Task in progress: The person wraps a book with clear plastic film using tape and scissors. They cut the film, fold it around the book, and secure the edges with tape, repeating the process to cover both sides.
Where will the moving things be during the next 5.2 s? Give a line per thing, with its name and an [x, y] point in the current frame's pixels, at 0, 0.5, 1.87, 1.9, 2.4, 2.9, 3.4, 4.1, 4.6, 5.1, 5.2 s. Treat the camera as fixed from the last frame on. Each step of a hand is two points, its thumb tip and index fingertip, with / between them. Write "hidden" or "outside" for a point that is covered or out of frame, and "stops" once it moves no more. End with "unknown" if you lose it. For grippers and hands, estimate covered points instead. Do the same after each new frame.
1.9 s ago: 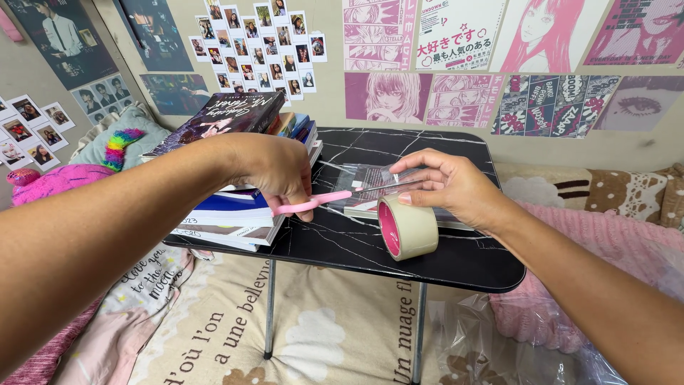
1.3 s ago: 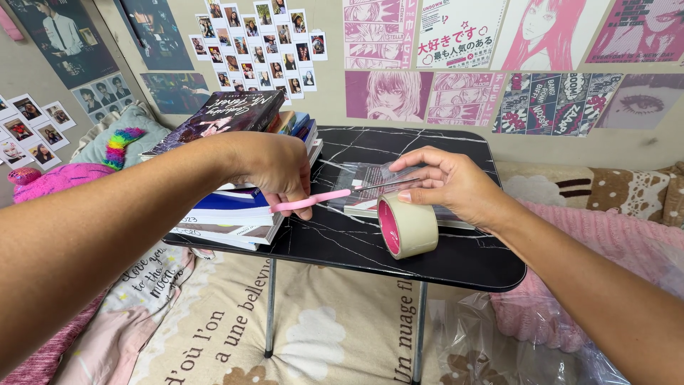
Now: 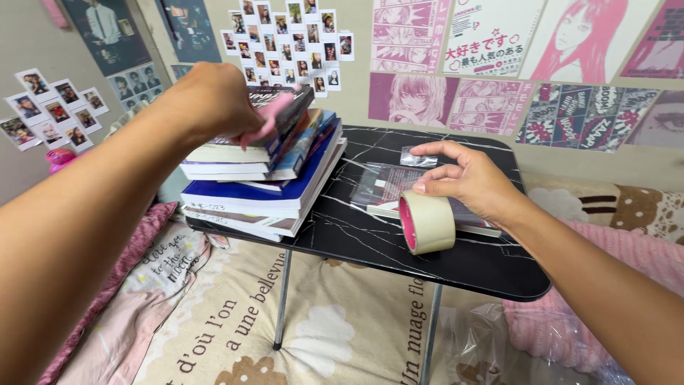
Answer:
pink-handled scissors: [282, 103] [267, 119] [260, 116] [260, 116] [260, 116] [260, 116] [260, 116] [260, 119] [337, 132] [401, 212] [405, 208]
roll of clear tape with pink core: [426, 221] [430, 221] [379, 194] [378, 192] [378, 130] [381, 121] [367, 136] stops
small piece of clear tape: [418, 157] [427, 156] [406, 136] [405, 135] [437, 116] [456, 112] [437, 98] [376, 115] [419, 118] [437, 131] [433, 134]
left hand: [254, 136]/[243, 135] [243, 131]/[236, 128] [386, 192]/[366, 147] [383, 190]/[363, 145] [375, 143]/[371, 99] [373, 135]/[380, 114] [423, 88]/[417, 108] [244, 137]/[217, 130] [323, 157]/[324, 163] [393, 266]/[379, 265] [398, 260]/[387, 259]
right hand: [419, 189]/[411, 155] [426, 187]/[422, 154] [400, 172]/[403, 131] [399, 172]/[403, 129] [438, 133]/[438, 109] [469, 114]/[469, 102] [454, 105]/[457, 82] [396, 129]/[404, 84] [458, 106]/[444, 113] [486, 110]/[467, 115] [487, 110]/[464, 116]

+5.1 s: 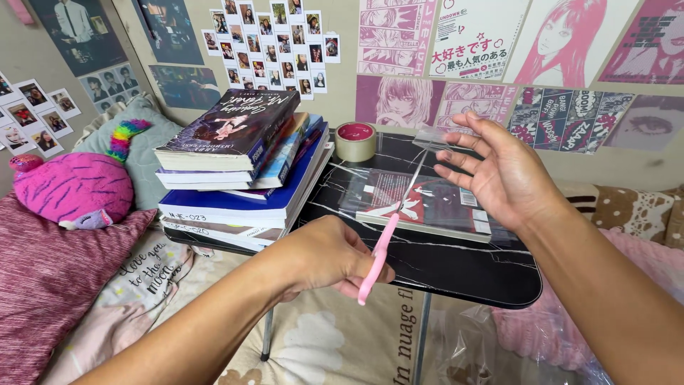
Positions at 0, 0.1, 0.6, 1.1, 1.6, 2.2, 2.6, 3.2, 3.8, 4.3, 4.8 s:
pink-handled scissors: [393, 220] [398, 216] [400, 209] [398, 210] [398, 207] [386, 233] [383, 243] [241, 115] stops
small piece of clear tape: [427, 138] [423, 141] [414, 150] [413, 151] [417, 149] [420, 181] [410, 156] [452, 131] [458, 155] [449, 159] [457, 145]
left hand: [387, 277]/[373, 275] [393, 270]/[381, 269] [397, 257]/[387, 257] [397, 259]/[378, 258] [396, 257]/[374, 256] [356, 272]/[345, 269] [351, 282]/[344, 272] [231, 133]/[215, 134] [280, 101]/[259, 94] [408, 227]/[409, 197] [406, 209]/[409, 187]
right hand: [476, 117]/[457, 122] [477, 118]/[453, 123] [466, 122]/[441, 134] [466, 121]/[440, 133] [458, 128]/[428, 162] [430, 169]/[424, 178] [424, 139]/[416, 144] [439, 178]/[460, 126] [447, 240]/[458, 157] [451, 233]/[448, 163] [452, 211]/[457, 146]

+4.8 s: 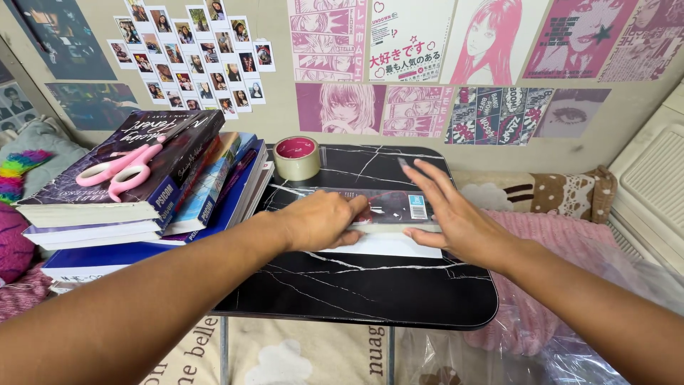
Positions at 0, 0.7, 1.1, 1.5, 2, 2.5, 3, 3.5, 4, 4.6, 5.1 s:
red and black paperback in clear film: [379, 212] [370, 212] [362, 209] [361, 208] [367, 213] stops
small piece of clear tape: [403, 163] [389, 124] [382, 145] [374, 147] [335, 196] [327, 225] hidden hidden hidden hidden hidden
left hand: [358, 237]/[359, 211] [363, 215]/[359, 202] [366, 187]/[356, 177] [365, 145]/[367, 138] [334, 197]/[336, 195] [322, 215]/[327, 218] [320, 214]/[320, 220] [315, 216]/[319, 221] [319, 213]/[321, 218] [314, 214]/[316, 217] [312, 214]/[315, 220]
right hand: [407, 236]/[403, 164] [378, 221]/[387, 124] [382, 232]/[381, 144] [382, 231]/[377, 145] [383, 222]/[396, 132] [382, 215]/[399, 124] [379, 213]/[397, 124] [378, 208]/[400, 120] stops

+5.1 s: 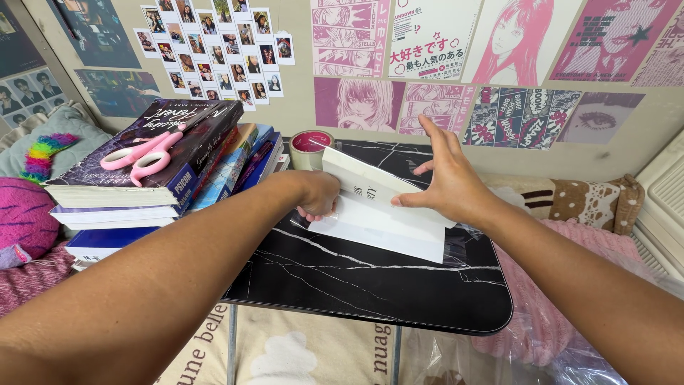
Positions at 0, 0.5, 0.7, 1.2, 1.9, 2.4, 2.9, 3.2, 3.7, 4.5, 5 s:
red and black paperback in clear film: [383, 206] [383, 206] [384, 206] [386, 206] [388, 207] [386, 211] [391, 215] [390, 217] [390, 211] [394, 205] [397, 206]
small piece of clear tape: hidden hidden hidden hidden hidden hidden [408, 125] [399, 129] [390, 199] hidden hidden
left hand: [325, 210]/[327, 216] [325, 216]/[320, 221] [326, 220]/[318, 220] [321, 213]/[318, 198] [325, 235]/[327, 218] [386, 157]/[390, 143] [400, 169]/[402, 165] [387, 170]/[392, 156] [380, 208]/[385, 208] [435, 236]/[415, 228] [439, 243]/[422, 234]
right hand: [392, 205]/[422, 116] [392, 205]/[421, 115] [393, 206]/[421, 117] [396, 205]/[423, 115] [396, 209]/[422, 118] [397, 213]/[416, 116] [399, 216]/[415, 120] [398, 217]/[404, 124] [407, 206]/[415, 187] [411, 199]/[428, 198] [412, 200]/[428, 200]

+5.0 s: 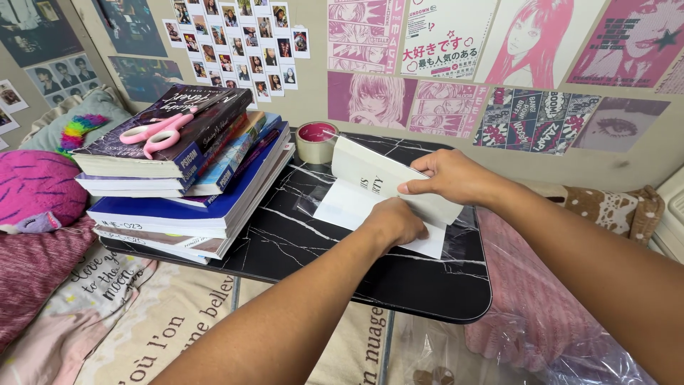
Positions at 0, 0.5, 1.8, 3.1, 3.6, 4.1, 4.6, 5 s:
left hand: [426, 234]/[412, 225] [428, 229]/[412, 227] [424, 235]/[407, 232] [422, 233]/[402, 224] [426, 219]/[423, 226] [434, 219]/[426, 222] [411, 227]/[410, 220] [410, 230]/[407, 225]
right hand: [401, 190]/[418, 192] [402, 191]/[408, 189] [404, 193]/[418, 193] [402, 192]/[412, 191] [405, 188]/[410, 186] [408, 184]/[412, 179] [438, 180]/[447, 155] [427, 242]/[429, 223]

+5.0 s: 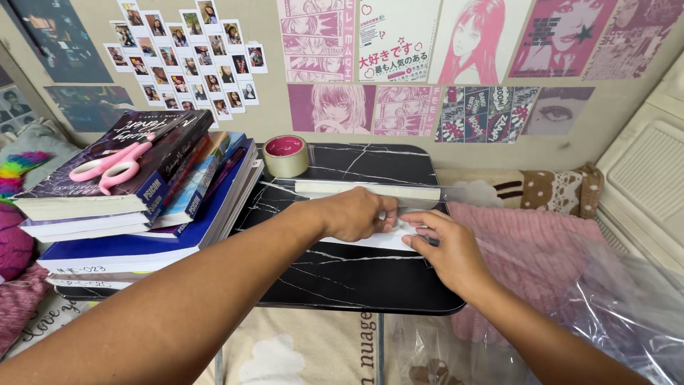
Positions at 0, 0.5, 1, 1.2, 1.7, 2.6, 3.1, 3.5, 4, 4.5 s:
left hand: [388, 231]/[385, 225] [387, 228]/[384, 219] [387, 228]/[389, 220] [390, 225]/[386, 217] [374, 226]/[381, 209] [399, 218]/[394, 210] [392, 229]/[391, 221] [395, 227]/[391, 225] [384, 229]/[379, 229] [399, 234]/[385, 227]
right hand: [406, 239]/[405, 220] [399, 238]/[401, 237] [402, 236]/[404, 236] [400, 234]/[401, 234] [411, 252]/[400, 246] [387, 270]/[389, 245] [389, 271]/[389, 246] [387, 271]/[388, 246] [387, 272]/[389, 246] [383, 274]/[390, 244]

